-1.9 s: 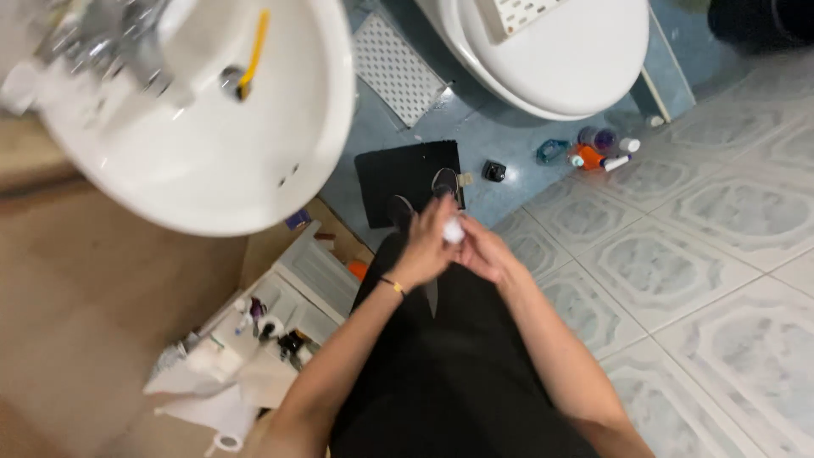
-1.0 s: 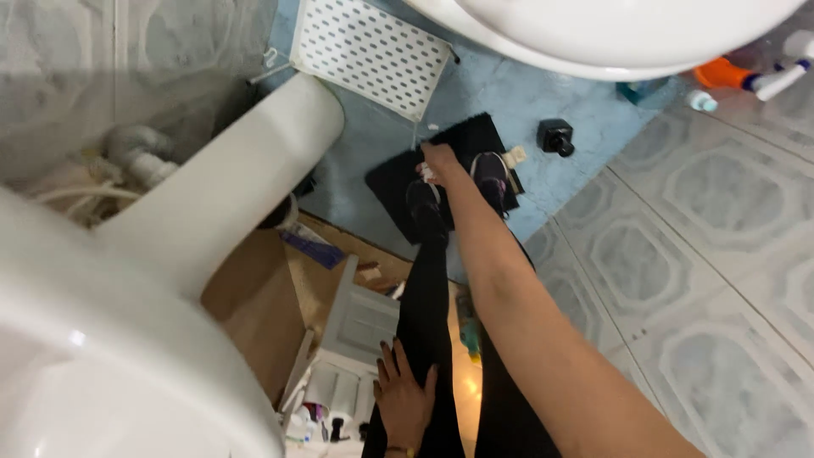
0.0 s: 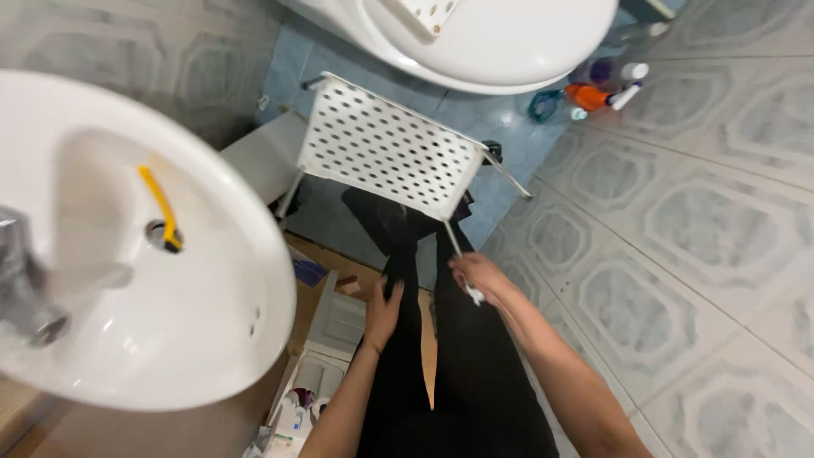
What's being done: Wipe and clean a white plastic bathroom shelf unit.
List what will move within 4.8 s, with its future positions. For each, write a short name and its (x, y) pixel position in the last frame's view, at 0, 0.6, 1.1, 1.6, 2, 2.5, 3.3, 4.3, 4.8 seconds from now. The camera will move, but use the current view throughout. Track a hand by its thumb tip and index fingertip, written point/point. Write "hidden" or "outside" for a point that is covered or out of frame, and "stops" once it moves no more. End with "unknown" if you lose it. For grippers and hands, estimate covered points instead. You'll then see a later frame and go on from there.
white perforated shelf with metal legs: (389, 145) hidden hidden hidden hidden hidden hidden outside outside
small crumpled white wipe: (474, 294) outside (444, 415) (437, 380) (481, 312) (552, 330) (398, 396) (445, 417) outside
left hand: (401, 284)/(385, 274) (398, 214)/(401, 199) (294, 226)/(321, 188) (291, 241)/(290, 231) (264, 312)/(229, 279) (253, 317)/(236, 283) (221, 360)/(204, 288) (275, 263)/(217, 247) (281, 240)/(209, 227)
right hand: (449, 260)/(450, 269) (459, 414)/(454, 423) (374, 364)/(372, 389) (366, 323)/(365, 351) (535, 308)/(533, 290) (514, 327)/(539, 322) (417, 386)/(413, 385) (432, 431)/(440, 443) outside

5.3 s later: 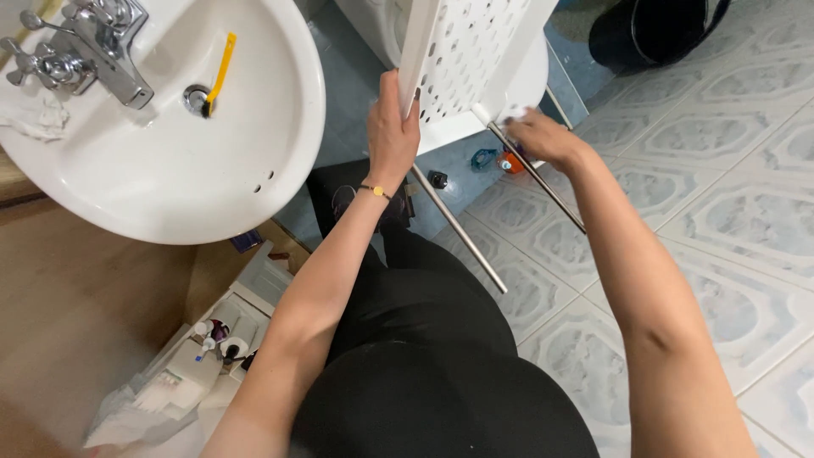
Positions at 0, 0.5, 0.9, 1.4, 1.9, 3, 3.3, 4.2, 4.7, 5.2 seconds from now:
white perforated shelf with metal legs: (473, 53) (466, 52) (469, 68) (461, 65) (461, 70) (494, 22) (455, 40) (442, 27) outside outside
small crumpled white wipe: (514, 116) (488, 142) (488, 168) (513, 207) (578, 236) (611, 79) (575, 94) (621, 152) outside outside
left hand: (415, 101)/(404, 73) (407, 97)/(398, 74) (408, 98)/(401, 91) (403, 94)/(396, 85) (404, 92)/(398, 86) outside (366, 16)/outside (373, 41)/(362, 27) (390, 52)/(391, 30) (396, 25)/outside
right hand: (511, 125)/(508, 126) (483, 126)/(474, 146) (477, 161)/(478, 170) (509, 206)/(506, 218) (573, 235)/(565, 248) (593, 63)/(574, 74) (560, 93)/(554, 107) (604, 153)/(587, 154) outside outside/(653, 4)

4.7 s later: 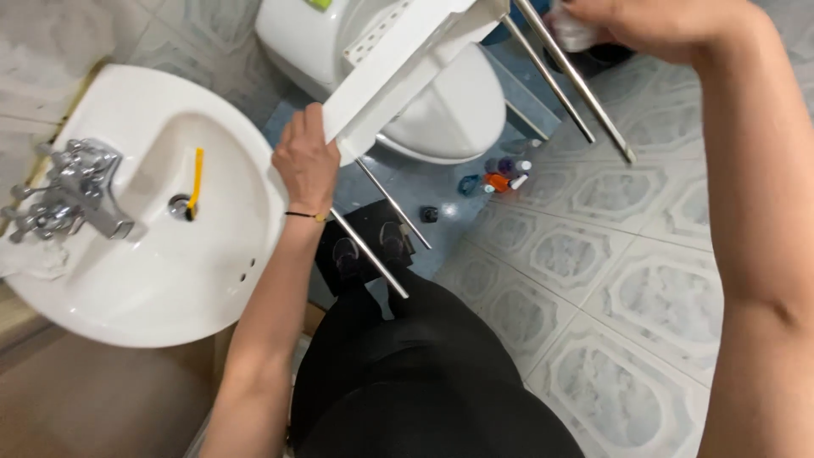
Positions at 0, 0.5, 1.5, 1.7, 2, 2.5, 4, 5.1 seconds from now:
white perforated shelf with metal legs: (404, 66) (437, 59) (436, 60) (429, 60) (417, 74) (415, 80) (405, 100) (348, 199)
small crumpled white wipe: (572, 28) (569, 33) (582, 26) (567, 14) (537, 44) (544, 19) (565, 205) (451, 175)
left hand: (326, 132)/(320, 116) (320, 114)/(317, 93) (319, 118)/(314, 105) (320, 121)/(314, 104) (310, 114)/(312, 105) (310, 116)/(312, 109) (308, 91)/(316, 93) (305, 238)/(310, 248)
right hand: (577, 7)/(563, 19) (576, 1)/(533, 50) (587, 0)/(587, 11) outside/(563, 17) (576, 15)/(553, 24) (535, 32)/(534, 39) (562, 213)/(569, 223) (446, 165)/(447, 166)

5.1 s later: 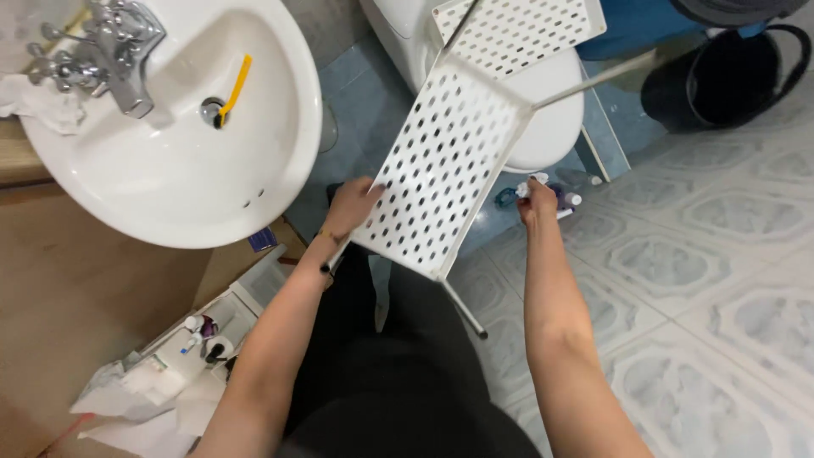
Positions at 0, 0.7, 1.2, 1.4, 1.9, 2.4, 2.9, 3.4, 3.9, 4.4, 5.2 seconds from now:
white perforated shelf with metal legs: (441, 168) (383, 181) (273, 199) (242, 287) (235, 301) (248, 262) (220, 256) (203, 288) (175, 269) (219, 233) (208, 246)
small crumpled white wipe: (530, 186) (537, 145) (542, 116) stops
yellow brush with black bristles: (238, 89) (238, 89) (238, 89) (238, 89) (265, 141) (226, 111) (227, 132) (238, 95) (137, 76) (151, 66) (178, 46)
chrome cross tap handle: (104, 19) (104, 19) (104, 19) (104, 19) (104, 19) (104, 19) (104, 19) (104, 19) (133, 85) (147, 77) (129, 96)
left hand: (383, 186)/(381, 197) (321, 222)/(326, 236) (214, 230)/(236, 237) (175, 291)/(199, 290) (174, 305)/(191, 305) (186, 258)/(192, 258) (24, 339)/(64, 298) (34, 347)/(70, 346) (1, 303)/(32, 322) (126, 291)/(121, 283) (131, 299)/(122, 288)
right hand: (528, 174)/(529, 176) (497, 120)/(491, 122) (363, 67)/(345, 59) (313, 85)/(296, 80) (285, 125)/(282, 120) (256, 116)/(246, 120) (253, 134)/(245, 138) (251, 109)/(259, 114) (148, 82)/(149, 76) (161, 66)/(155, 61) (209, 33)/(220, 43)

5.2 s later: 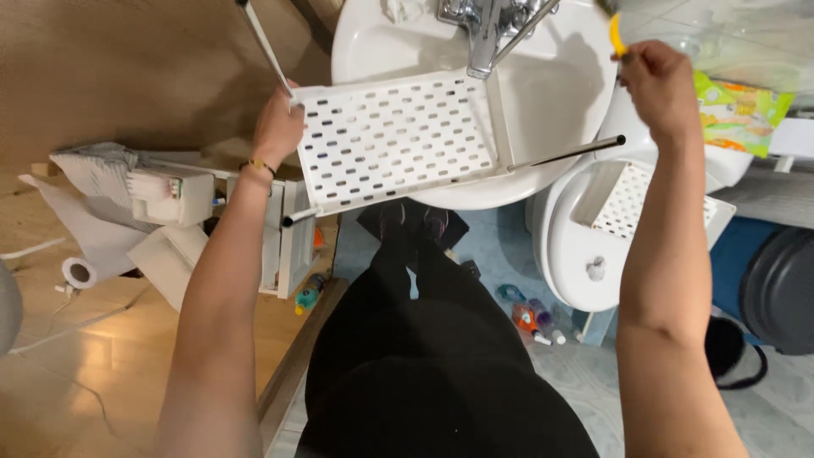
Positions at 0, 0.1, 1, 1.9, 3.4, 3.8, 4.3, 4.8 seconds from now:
white perforated shelf with metal legs: (401, 137) (403, 145) (441, 142) (477, 131) (431, 119) stops
yellow brush with black bristles: (617, 36) (622, 68) (502, 15) (482, 15) (439, 105) (461, 104) (411, 108) (503, 27)
white cleaning cloth: (406, 10) (406, 10) (406, 10) (406, 10) (406, 10) (406, 10) (406, 10) outside
chrome cross tap handle: (529, 9) (529, 9) (500, 21) (481, 25) (488, 16) stops
left hand: (301, 108)/(300, 93) (303, 108)/(303, 93) (354, 80)/(348, 69) (396, 70)/(398, 69) (335, 69)/(328, 60) (269, 57)/(266, 58) (383, 190)/(384, 180) (380, 8)/outside
right hand: (633, 49)/(620, 58) (631, 87)/(625, 88) (508, 23)/(515, 20) (486, 22)/(493, 21) (446, 122)/(446, 121) (468, 124)/(465, 117) (426, 133)/(422, 132) (488, 62)/(495, 38)

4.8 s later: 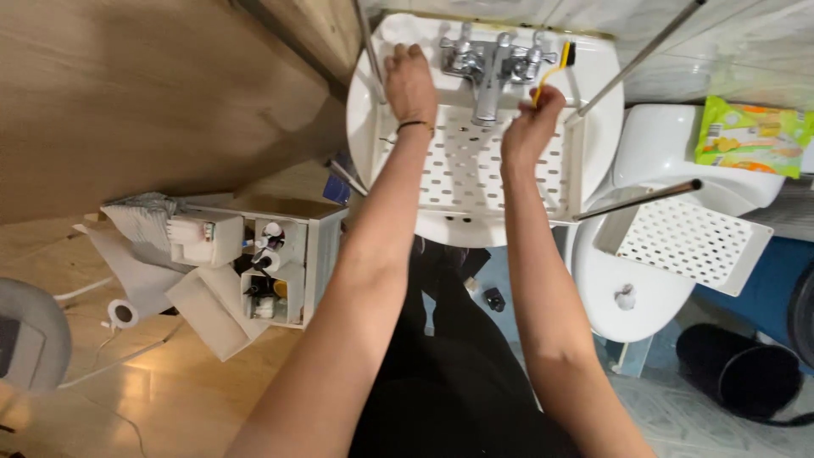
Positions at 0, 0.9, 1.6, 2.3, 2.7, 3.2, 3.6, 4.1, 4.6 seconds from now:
yellow brush with black bristles: (548, 76) (523, 96) stops
white cleaning cloth: (402, 33) (462, 174) (380, 132) (470, 138) (526, 141) (361, 132) (368, 132) (379, 201) (366, 132)
left hand: (418, 62)/(414, 51) (376, 228)/(352, 233) (367, 204)/(360, 178) (366, 206)/(362, 180) (362, 204)/(357, 178) stops
right hand: (532, 110)/(539, 87) (462, 182)/(458, 170) (388, 152)/(380, 142) (468, 169)/(490, 140) (522, 162)/(522, 153) (382, 145)/(365, 119) (381, 159)/(365, 141) (404, 211)/(396, 192) (375, 159)/(369, 138)

